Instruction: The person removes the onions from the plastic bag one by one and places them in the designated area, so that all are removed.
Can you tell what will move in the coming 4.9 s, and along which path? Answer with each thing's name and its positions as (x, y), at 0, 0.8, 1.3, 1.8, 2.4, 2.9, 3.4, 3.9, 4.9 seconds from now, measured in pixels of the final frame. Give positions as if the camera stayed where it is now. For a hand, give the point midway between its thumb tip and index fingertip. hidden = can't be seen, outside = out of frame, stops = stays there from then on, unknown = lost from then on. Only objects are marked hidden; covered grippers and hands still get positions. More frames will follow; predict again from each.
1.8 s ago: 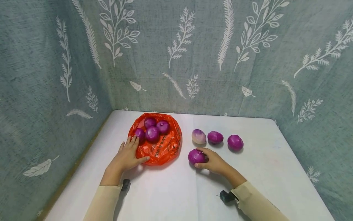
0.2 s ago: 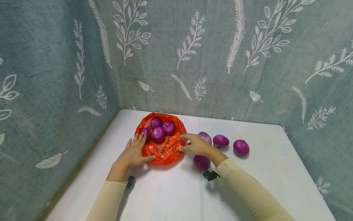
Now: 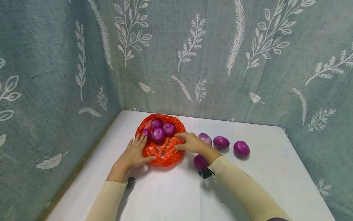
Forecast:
purple onion: (158, 135) (158, 135) (157, 136) (158, 141) (166, 143) (170, 142) (177, 143) (188, 145) (214, 152)
right hand: (170, 141) (155, 136) (151, 135) (151, 140) (159, 139) (165, 139) (174, 140) (185, 142) (211, 148)

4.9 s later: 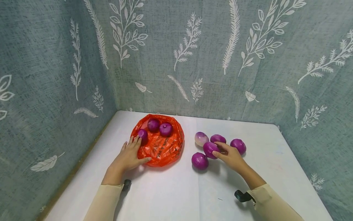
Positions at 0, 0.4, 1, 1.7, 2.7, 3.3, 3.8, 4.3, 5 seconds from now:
purple onion: (211, 150) (216, 155) (218, 160) (220, 162) stops
right hand: (208, 147) (213, 151) (215, 156) (216, 159) (217, 161) (216, 158) (205, 145) (188, 133) (166, 130)

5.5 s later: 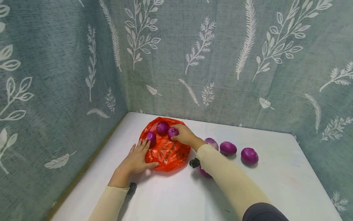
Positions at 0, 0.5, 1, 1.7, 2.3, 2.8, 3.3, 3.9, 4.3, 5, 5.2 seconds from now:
purple onion: (173, 133) (173, 134) (170, 136) (173, 138) (182, 140) (193, 143) (206, 146) (218, 151) (228, 154) (242, 162) (245, 165)
right hand: (167, 132) (166, 133) (165, 136) (168, 137) (178, 138) (189, 140) (202, 143) (213, 148) (223, 152) (238, 160) (242, 163)

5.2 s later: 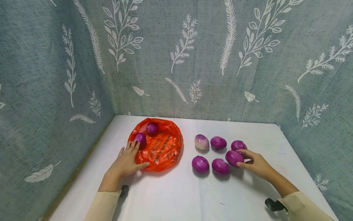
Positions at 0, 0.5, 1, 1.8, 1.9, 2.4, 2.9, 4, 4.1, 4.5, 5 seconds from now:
purple onion: (234, 158) (240, 163) (244, 169) (244, 168) (244, 167) (239, 166) (242, 167) (244, 171) stops
right hand: (231, 156) (236, 161) (240, 166) (240, 167) (240, 167) (239, 167) (237, 167) (237, 161) (231, 158) (212, 152) (190, 147)

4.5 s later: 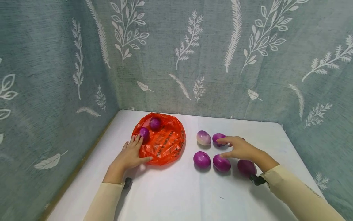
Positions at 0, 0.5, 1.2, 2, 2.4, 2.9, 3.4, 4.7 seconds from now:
purple onion: (144, 134) (144, 134) (144, 134) (144, 134) (144, 134) (142, 135) (144, 135) (154, 140)
right hand: (213, 148) (192, 142) (167, 137) (147, 135) (140, 132) (136, 135) (139, 135) (150, 137)

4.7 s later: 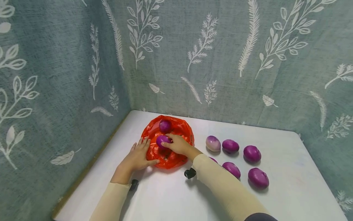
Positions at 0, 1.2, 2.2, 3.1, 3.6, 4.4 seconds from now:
purple onion: (163, 142) (171, 150) (188, 164) (206, 186) (211, 189) (214, 193)
right hand: (159, 139) (168, 147) (185, 162) (203, 182) (208, 186) (211, 188)

